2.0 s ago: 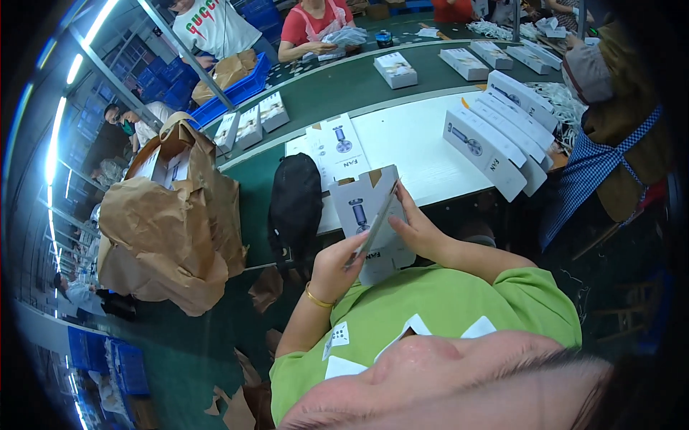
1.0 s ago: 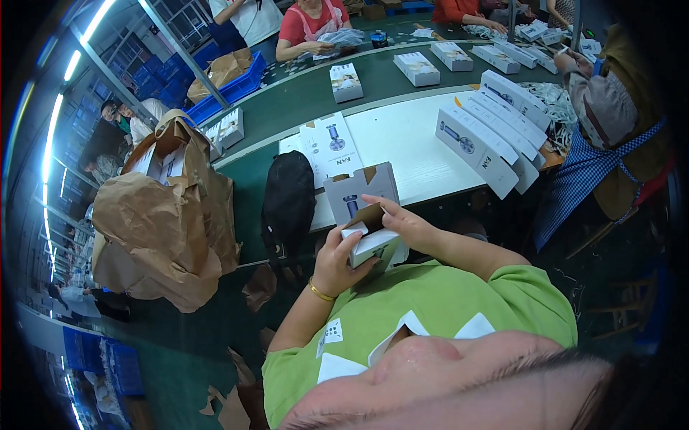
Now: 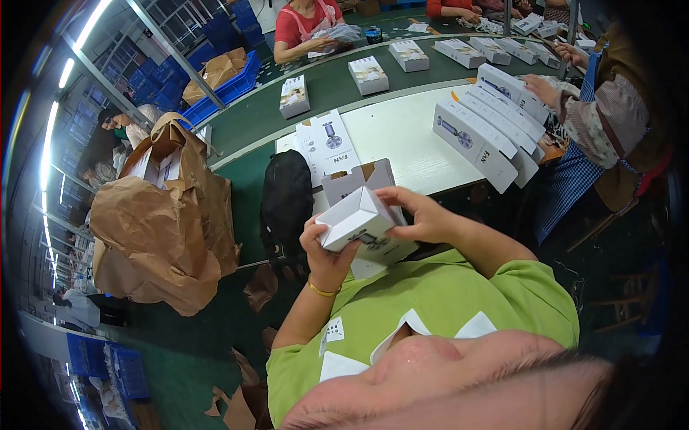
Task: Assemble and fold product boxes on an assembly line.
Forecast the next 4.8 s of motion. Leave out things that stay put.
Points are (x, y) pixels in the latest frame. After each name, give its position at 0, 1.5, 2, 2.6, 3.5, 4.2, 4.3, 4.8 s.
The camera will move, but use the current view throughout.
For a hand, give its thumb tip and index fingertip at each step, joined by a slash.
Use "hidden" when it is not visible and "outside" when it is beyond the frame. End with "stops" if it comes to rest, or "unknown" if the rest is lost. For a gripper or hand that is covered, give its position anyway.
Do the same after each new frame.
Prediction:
white FAN product box: (358, 181) (360, 227) (364, 227) (373, 215) (371, 244) (372, 241) (369, 240) (355, 244)
white FAN product box: hidden hidden (430, 199) (430, 199) (430, 199) (430, 199) (430, 199) (410, 225)
left hand: (361, 244)/(325, 226) (347, 237)/(341, 215) (348, 234)/(347, 213) (375, 239)/(374, 214) (372, 259)/(357, 238) (372, 258)/(354, 237) (370, 256)/(348, 232) (357, 253)/(330, 231)
right hand: (389, 236)/(373, 193) (375, 217)/(388, 175) (377, 207)/(379, 177) (384, 193)/(382, 190) (382, 217)/(360, 208) (376, 231)/(359, 207) (386, 222)/(369, 196) (419, 210)/(420, 191)

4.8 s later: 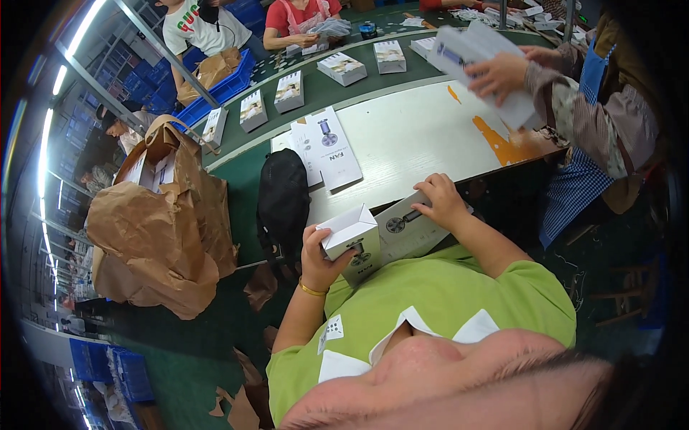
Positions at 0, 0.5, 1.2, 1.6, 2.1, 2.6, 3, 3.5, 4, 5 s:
white FAN product box: (352, 243) (318, 268) (298, 257) (307, 237) (452, 132) (468, 122) stops
white FAN product box: (407, 224) (362, 228) (350, 227) (340, 195) (344, 225) (343, 228) (349, 226) (351, 224) (346, 220) (350, 249)
left hand: (354, 251)/(327, 230) (311, 276)/(275, 256) (272, 255)/(251, 234) (283, 237)/(256, 222) (338, 231)/(310, 211) (334, 245)/(332, 226) (351, 254)/(349, 229) (358, 255)/(347, 228) (351, 249)/(341, 220) (353, 265)/(335, 248)
right hand: (416, 207)/(417, 188) (341, 203)/(327, 198) (301, 203)/(287, 202) (346, 249)/(328, 207) (465, 131)/(466, 117) (364, 227)/(359, 185) (362, 204)/(354, 184) (359, 208)/(358, 180) (352, 214)/(348, 177) (357, 227)/(334, 219)

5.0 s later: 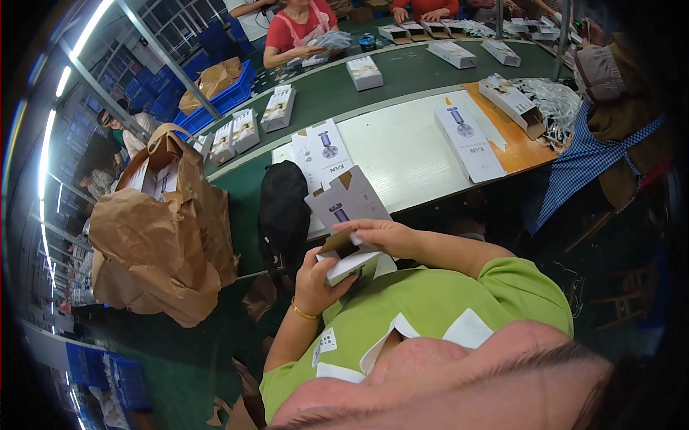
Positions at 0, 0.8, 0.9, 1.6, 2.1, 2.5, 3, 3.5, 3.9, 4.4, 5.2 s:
white FAN product box: (351, 258) (358, 256) (358, 256) (472, 141) (510, 99) stops
white FAN product box: (344, 205) (344, 205) (344, 205) (352, 229) (352, 224) (341, 230) (340, 233) (340, 239) (340, 240) (358, 232) (358, 235)
left hand: (353, 275)/(335, 258) (358, 278)/(334, 260) (358, 277)/(334, 259) (341, 254)/(317, 233) (343, 242)/(320, 225) (325, 240)/(308, 218) (325, 251)/(307, 230) (324, 247)/(308, 226) (323, 249)/(308, 232) (362, 255)/(358, 233) (361, 257)/(358, 235)
right hand: (358, 237)/(334, 230) (359, 258)/(343, 240) (360, 258)/(343, 240) (458, 101)/(450, 83) (370, 231)/(371, 182) (360, 242)/(371, 193) (359, 249)/(369, 199) (356, 247)/(365, 202) (357, 250)/(365, 203) (358, 222)/(367, 202) (357, 233)/(361, 208)

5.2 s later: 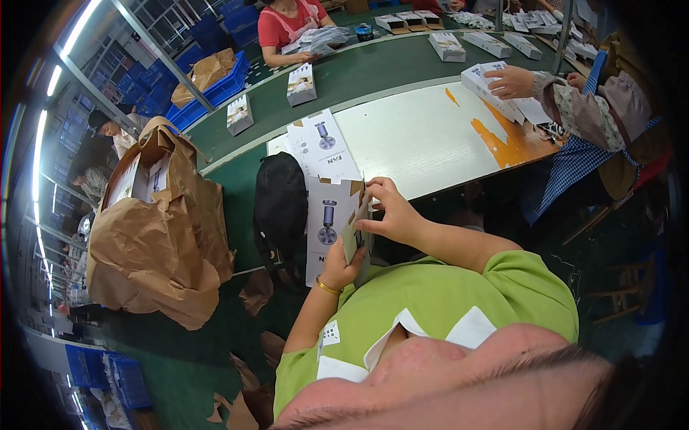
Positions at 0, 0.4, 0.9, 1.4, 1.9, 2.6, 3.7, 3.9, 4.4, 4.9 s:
white FAN product box: (357, 228) (355, 228) (361, 221) (358, 224) (367, 230) (370, 239) (359, 238) (360, 242) (358, 249) (357, 261)
white FAN product box: (326, 226) (326, 226) (326, 226) (326, 226) (326, 226) (328, 222) (338, 201) stops
left hand: (361, 251)/(358, 228) (360, 255)/(360, 234) (361, 245)/(358, 220) (358, 250)/(351, 229) (330, 243)/(303, 222) (323, 244)/(319, 236) (353, 275)/(349, 237) (355, 275)/(351, 238) (357, 265)/(332, 237) (357, 274)/(346, 257)
right hand: (357, 227)/(361, 201) (365, 234)/(363, 203) (361, 226)/(359, 195) (367, 219)/(368, 196) (370, 199)/(372, 182) (370, 202)/(370, 190) (372, 225)/(356, 196) (380, 207)/(365, 169) (365, 225)/(348, 194) (368, 242)/(347, 230)

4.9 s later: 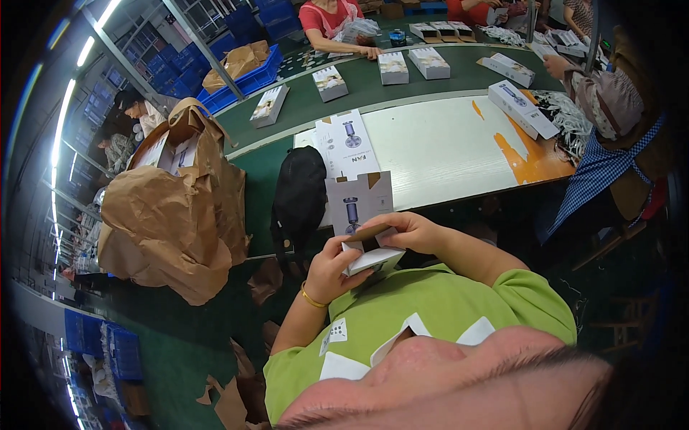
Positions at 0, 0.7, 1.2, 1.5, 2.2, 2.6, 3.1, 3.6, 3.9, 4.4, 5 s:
white FAN product box: (371, 254) (360, 245) (469, 157) (469, 128) stops
white FAN product box: (360, 202) (360, 202) (361, 222) (366, 226) (377, 228) (371, 228) (366, 208) (375, 222) (390, 239) (406, 237) (413, 226)
left hand: (369, 271)/(360, 252) (361, 264)/(334, 241) (357, 238)/(330, 213) (349, 229)/(327, 209) (379, 249)/(369, 212) (368, 244)/(367, 220) (367, 234)/(356, 200) (369, 240)/(330, 205) (374, 253)/(351, 229) (393, 262)/(380, 242) (401, 250)/(385, 232)
right hand: (382, 240)/(364, 227) (385, 254)/(364, 200) (470, 139)/(466, 116) (394, 216)/(391, 176) (376, 215)/(381, 196) (372, 214)/(376, 202) (364, 207)/(358, 188) (379, 197)/(369, 172) (381, 220)/(362, 194) (409, 235)/(388, 226) (412, 226)/(394, 215)

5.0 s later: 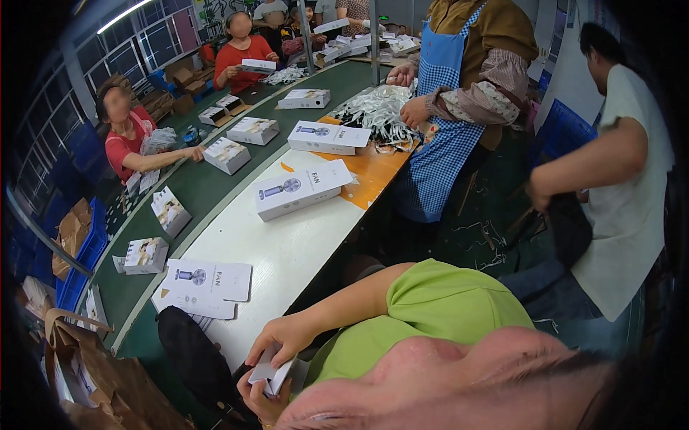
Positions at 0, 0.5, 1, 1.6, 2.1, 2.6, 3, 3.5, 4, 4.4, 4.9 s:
white FAN product box: (274, 373) (270, 367) (272, 344) (282, 284) (314, 168) (299, 153) stops
pile of flat white FAN boxes: (207, 287) (207, 287) (207, 287) (207, 287) (207, 287) (206, 286) (210, 276) (194, 278) (164, 279) stops
brown paper wrapping: (116, 389) (116, 389) (116, 389) (116, 389) (116, 389) (116, 389) (116, 389) outside outside outside outside
left hand: (290, 381)/(260, 381) (285, 384)/(241, 376) (252, 374)/(217, 358) (289, 317)/(262, 310) (265, 314)/(235, 302) (245, 313)/(215, 306) (247, 312)/(214, 303) (85, 355)/(70, 350) (186, 421)/(178, 420) (225, 376)/(217, 376) (198, 385)/(176, 387)
right hand: (276, 369)/(253, 367) (279, 366)/(243, 347) (285, 353)/(249, 321) (293, 289)/(269, 264) (318, 150)/(315, 136) (216, 289)/(201, 255) (216, 273)/(205, 244) (202, 305)/(176, 283) (115, 407)/(85, 394) (104, 382)/(115, 360) (100, 383)/(111, 380)

